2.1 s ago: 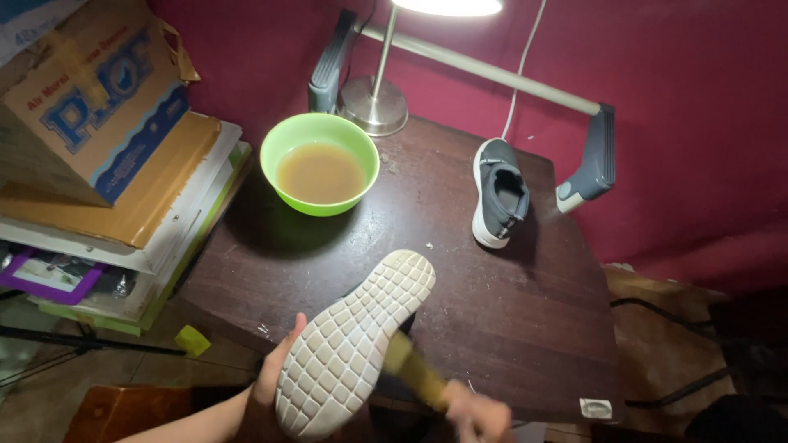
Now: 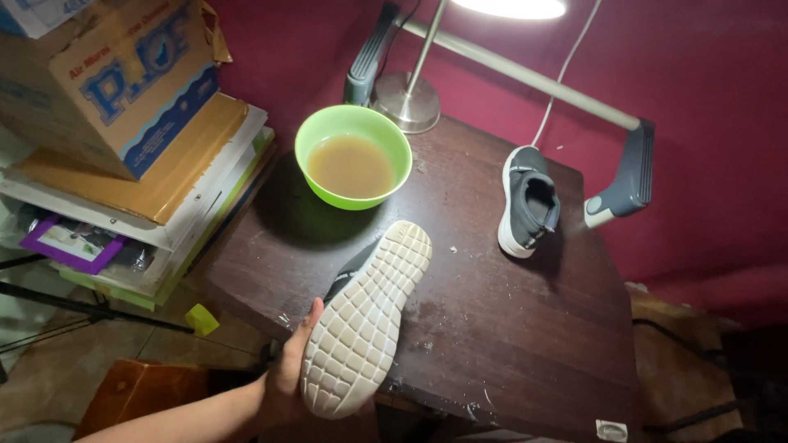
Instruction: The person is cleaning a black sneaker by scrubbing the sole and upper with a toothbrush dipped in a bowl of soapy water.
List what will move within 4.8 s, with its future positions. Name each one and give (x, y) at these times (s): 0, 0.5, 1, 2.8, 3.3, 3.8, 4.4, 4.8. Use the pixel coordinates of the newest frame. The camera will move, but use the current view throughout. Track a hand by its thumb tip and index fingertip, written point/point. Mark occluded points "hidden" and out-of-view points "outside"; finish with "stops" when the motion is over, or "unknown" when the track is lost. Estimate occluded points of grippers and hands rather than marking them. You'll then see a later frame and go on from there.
black sneaker with white sole: (364, 317) (362, 314) (366, 319) (384, 338) (382, 335) (379, 338) (373, 344) (375, 343)
yellow toothbrush: hidden hidden (436, 330) (520, 313) (428, 339) (422, 357) (448, 319) (435, 336)
left hand: (315, 301)/(383, 325) (312, 299)/(374, 313) (318, 304)/(380, 317) (366, 338)/(345, 348) (345, 343)/(351, 353) (325, 335)/(362, 348) (334, 322)/(387, 350) (336, 321)/(387, 348)

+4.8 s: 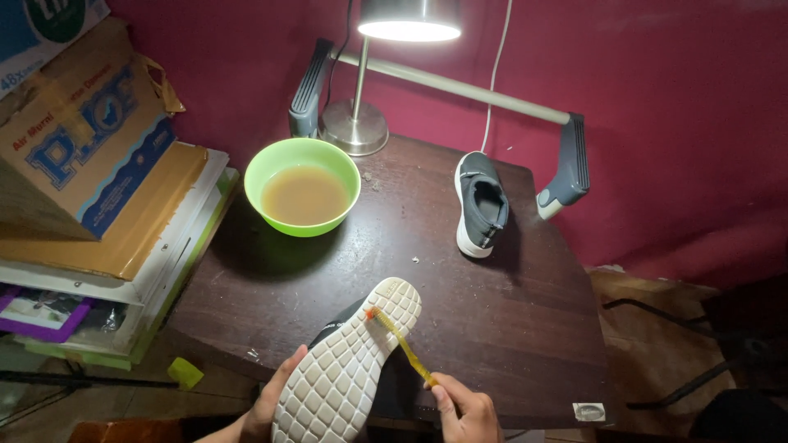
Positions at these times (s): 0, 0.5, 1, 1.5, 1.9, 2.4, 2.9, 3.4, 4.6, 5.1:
yellow toothbrush: (405, 348) (359, 418) (423, 339) (407, 355) (404, 354) (398, 364) (392, 387) (457, 313) (414, 359) (396, 371)
right hand: (438, 388)/(428, 385) (410, 427)/(404, 423) (451, 386)/(445, 372) (435, 397)/(424, 398) (430, 397)/(419, 397) (423, 414)/(418, 404) (468, 400)/(456, 387) (474, 368)/(472, 361) (447, 388)/(439, 380) (447, 391)/(433, 392)

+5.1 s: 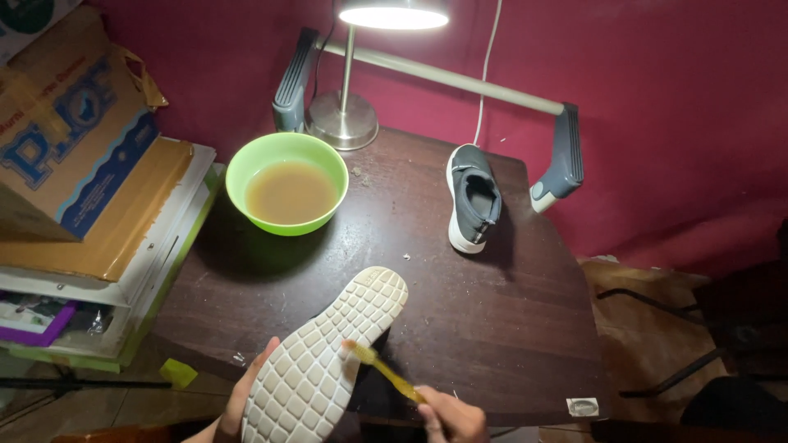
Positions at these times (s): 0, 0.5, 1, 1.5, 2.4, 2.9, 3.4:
yellow toothbrush: (387, 372) (412, 357) (440, 302) (363, 407) (369, 396) (370, 373) (378, 372)
right hand: (438, 391)/(424, 392) (445, 386)/(439, 369) (458, 358)/(442, 353) (433, 394)/(418, 401) (380, 371)/(377, 375) (391, 414)/(394, 408) (405, 430)/(392, 430)

